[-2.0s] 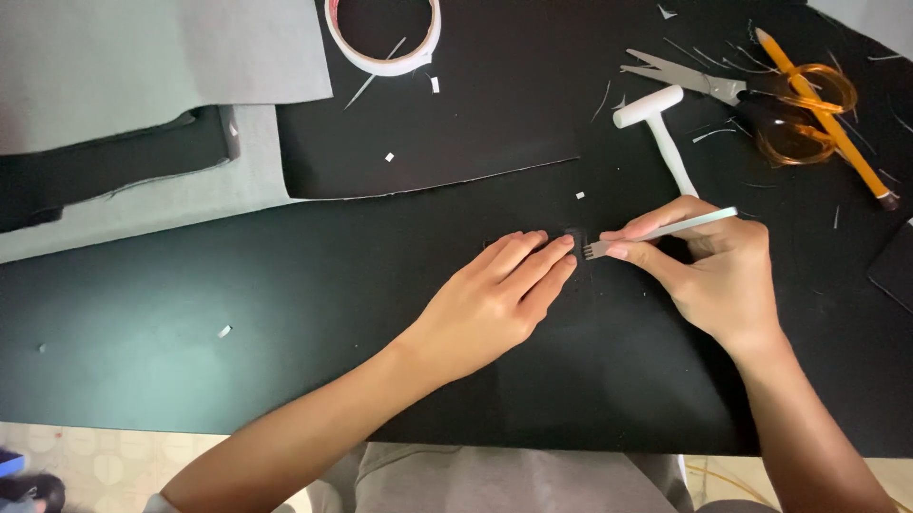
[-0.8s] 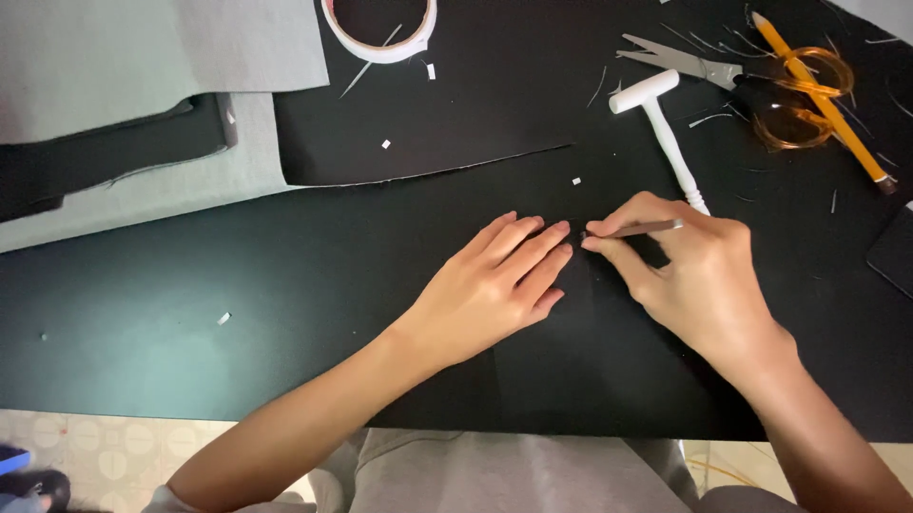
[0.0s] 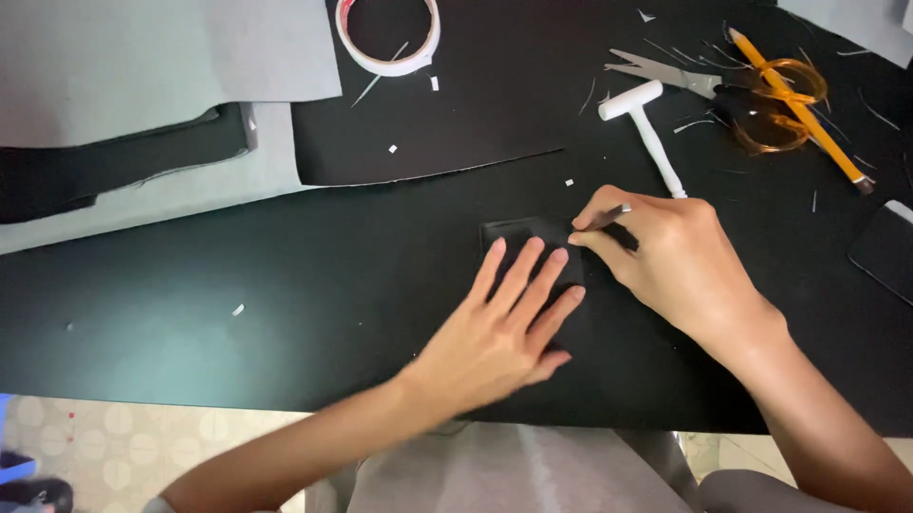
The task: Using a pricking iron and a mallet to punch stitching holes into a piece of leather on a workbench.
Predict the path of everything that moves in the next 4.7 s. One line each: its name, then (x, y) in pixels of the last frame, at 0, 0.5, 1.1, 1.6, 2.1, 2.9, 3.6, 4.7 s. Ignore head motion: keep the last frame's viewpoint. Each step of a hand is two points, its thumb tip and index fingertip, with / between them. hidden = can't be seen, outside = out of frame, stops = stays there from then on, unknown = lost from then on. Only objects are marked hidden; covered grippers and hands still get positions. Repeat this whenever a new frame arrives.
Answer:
metal pricking iron: (603, 221) (623, 212) (624, 211) (624, 209) (651, 183) (661, 306) (658, 300) (638, 208)
left hand: (565, 354)/(578, 294) (535, 351)/(521, 313) (538, 347)/(492, 286) (540, 350)/(539, 274) (542, 353)/(534, 274) (565, 346)/(559, 276) (547, 338)/(568, 265) (541, 322)/(549, 272)
right hand: (577, 234)/(584, 230) (578, 232)/(589, 227) (581, 232)/(592, 227) (580, 227)/(587, 224) (613, 195)/(613, 192) (640, 300)/(638, 304) (637, 293)/(633, 297) (612, 218)/(622, 211)

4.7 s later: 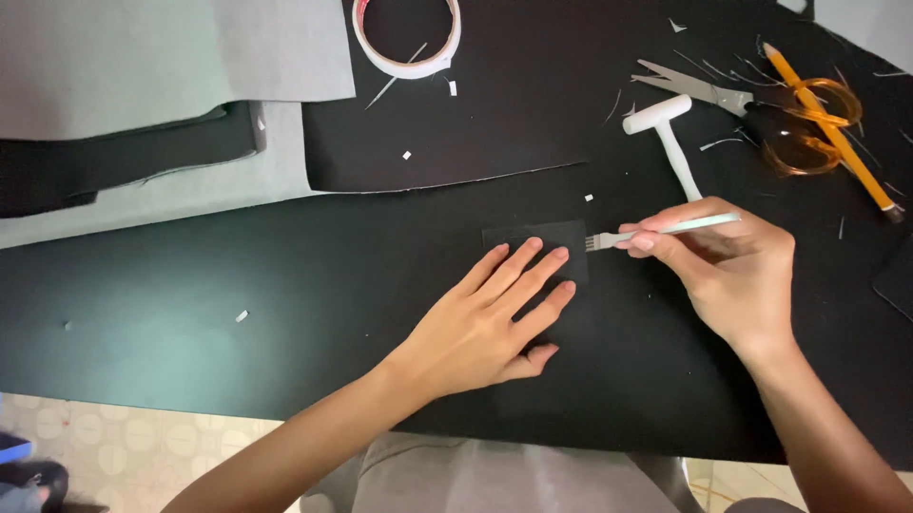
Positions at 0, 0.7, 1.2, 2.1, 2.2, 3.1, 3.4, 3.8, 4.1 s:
metal pricking iron: (663, 229) (658, 233) (658, 233) (635, 236) (629, 237) (607, 238) (613, 236) stops
white mallet: (680, 165) (680, 165) (680, 165) (680, 165) (680, 165) (683, 187) (807, 194) (759, 241) (779, 254)
left hand: (555, 341)/(566, 290) (552, 335)/(566, 285) (553, 335)/(566, 285) (563, 325)/(568, 275) (568, 303)/(576, 255) (615, 248)/(609, 241) (620, 248)/(612, 239) (624, 244)/(599, 241) (625, 244)/(612, 237)
right hand: (635, 237)/(646, 232) (631, 241)/(639, 238) (629, 239)/(639, 237) (611, 239)/(611, 242) (605, 243)/(608, 246) (717, 231)/(732, 226) (830, 265)/(822, 210) (786, 309)/(774, 293) (818, 326)/(794, 314)

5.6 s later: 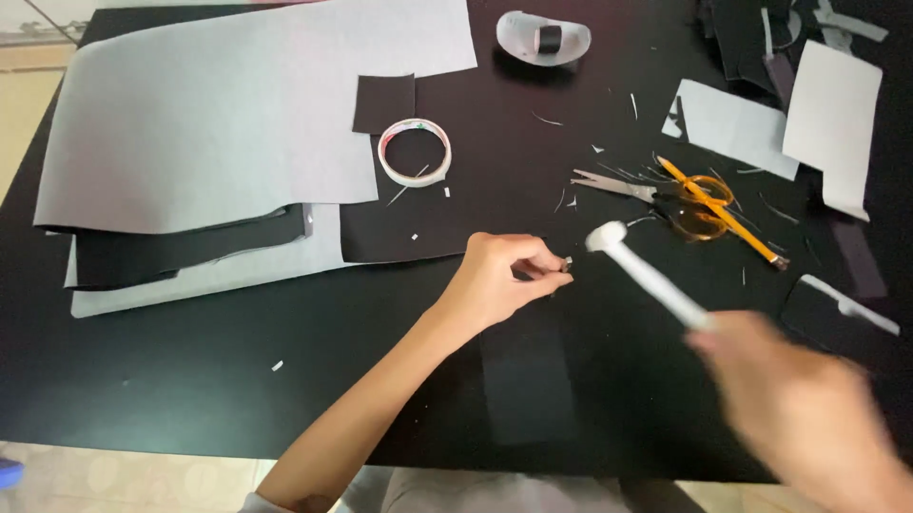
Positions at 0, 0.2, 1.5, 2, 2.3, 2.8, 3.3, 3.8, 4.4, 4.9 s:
metal pricking iron: (564, 268) (562, 272) (561, 279) (559, 277) (558, 279) (563, 286) (560, 280) (556, 279) (568, 283) (573, 281)
white mallet: (666, 292) (641, 307) (684, 317) (647, 308) (658, 312) (764, 321) (645, 262) (625, 250) stops
left hand: (569, 282)/(553, 281) (567, 287)/(553, 283) (568, 288)/(551, 288) (564, 287)/(548, 286) (563, 288)/(547, 286) (565, 295)/(552, 292) (564, 292)/(547, 290) (547, 302)/(543, 291) (523, 351)/(517, 337) (486, 337)/(492, 312)
right hand: (715, 361)/(710, 340) (725, 373)/(710, 353) (802, 377)/(800, 372) (732, 376)/(719, 355) (736, 391)/(730, 373) (762, 380)/(745, 359) (673, 287)/(663, 292) (554, 278)/(556, 275) (551, 293)/(549, 286) (553, 291)/(551, 283)

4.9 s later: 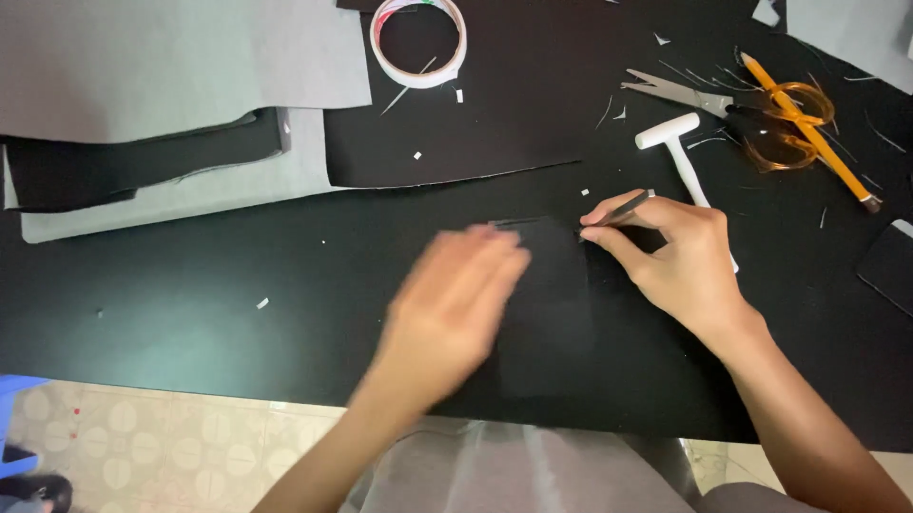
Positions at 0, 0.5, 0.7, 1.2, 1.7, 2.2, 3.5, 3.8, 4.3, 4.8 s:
metal pricking iron: (618, 214) (645, 208) (666, 208) (654, 227) (653, 229) (654, 230) (634, 228) (634, 234) (614, 243) (610, 234)
left hand: (503, 280)/(513, 251) (579, 305)/(569, 254) (578, 306)/(569, 252) (562, 297)/(569, 253) (554, 287)/(567, 248) (555, 285)/(567, 248) (556, 288)/(573, 258) (555, 283)/(572, 257) (594, 252)/(589, 208) (608, 233)/(608, 224)
right hand: (589, 225)/(589, 216) (616, 219)/(618, 221) (630, 219)/(634, 218) (615, 239)/(624, 237) (612, 241)/(622, 236) (612, 240)/(622, 237) (599, 236)/(605, 234) (601, 239)/(603, 235) (612, 247)/(600, 238) (601, 244)/(612, 226)

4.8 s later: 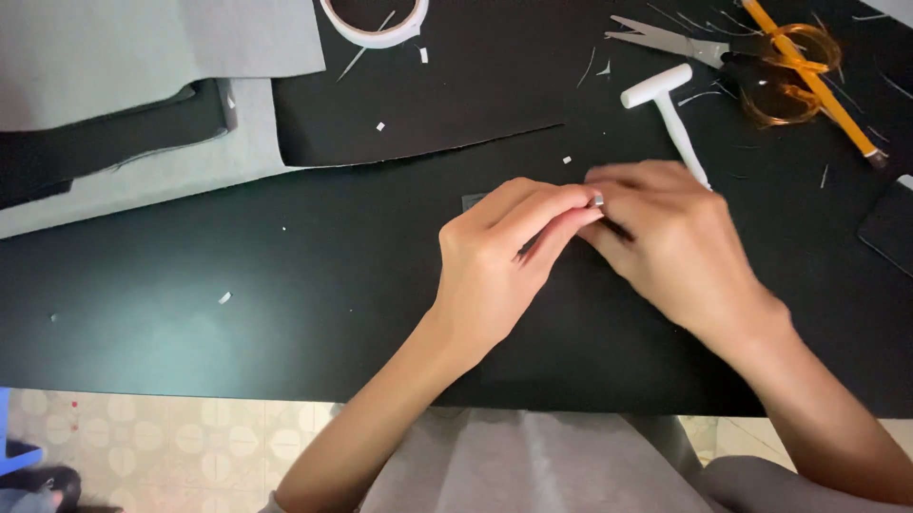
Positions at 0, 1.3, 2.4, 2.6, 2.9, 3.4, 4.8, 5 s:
metal pricking iron: (591, 207) (580, 195) (583, 203) (594, 193) (587, 201) (586, 207) (633, 200) (657, 196)
white mallet: (680, 138) (703, 235) (782, 185) (895, 177) (854, 191) (747, 228) (695, 141) (695, 141)
left hand: (586, 206)/(586, 198) (580, 214)/(577, 198) (585, 208)/(584, 197) (587, 205)/(587, 196) (586, 215)/(586, 208) (590, 220)/(583, 214) (537, 256)/(549, 236) (535, 259)/(548, 236)
right hand: (583, 217)/(593, 197) (758, 308)/(762, 287) outside outside (911, 309)/(911, 277) (805, 316)/(782, 302) (589, 215)/(605, 207) (608, 213)/(625, 204)

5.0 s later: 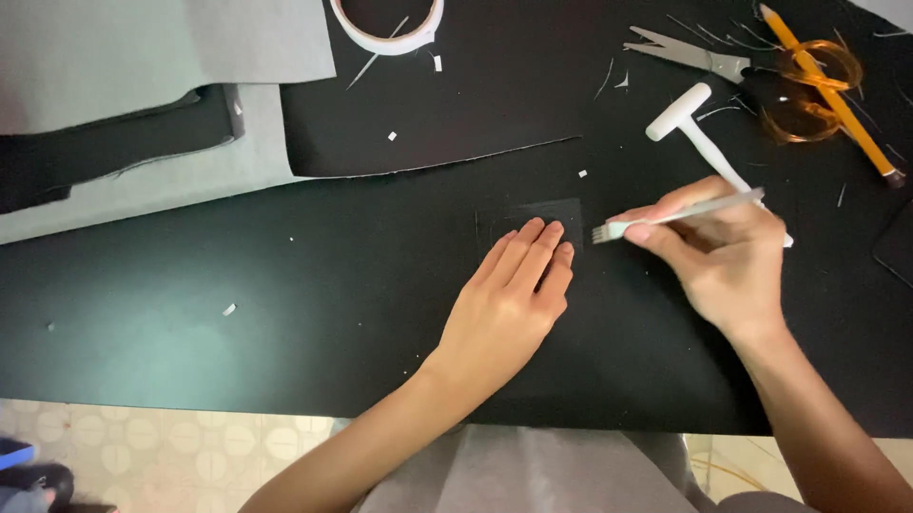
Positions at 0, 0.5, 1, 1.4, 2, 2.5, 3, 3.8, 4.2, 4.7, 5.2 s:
metal pricking iron: (679, 214) (659, 227) (656, 225) (650, 225) (631, 238) (632, 236) (619, 236) (596, 236) (611, 228) (612, 227) (615, 236)
white mallet: (713, 155) (713, 155) (713, 155) (713, 155) (713, 155) (713, 155) (711, 168) (715, 257) (721, 255) (730, 249) (851, 201)
left hand: (550, 273)/(565, 250) (543, 266)/(565, 247) (544, 266)/(565, 246) (546, 263)/(566, 246) (550, 265)/(566, 245) (633, 239)/(635, 231) (619, 244)/(616, 237) (599, 242)/(605, 229) (610, 249)/(606, 237) stops
right hand: (628, 229)/(645, 221) (612, 240)/(627, 235) (610, 240)/(625, 233) (603, 235)/(615, 233) (597, 241)/(602, 240) (621, 249)/(615, 232) (758, 223)/(774, 218) (781, 332)/(793, 296) (784, 343)/(788, 312) (780, 337)/(795, 330) (845, 355)/(823, 323)

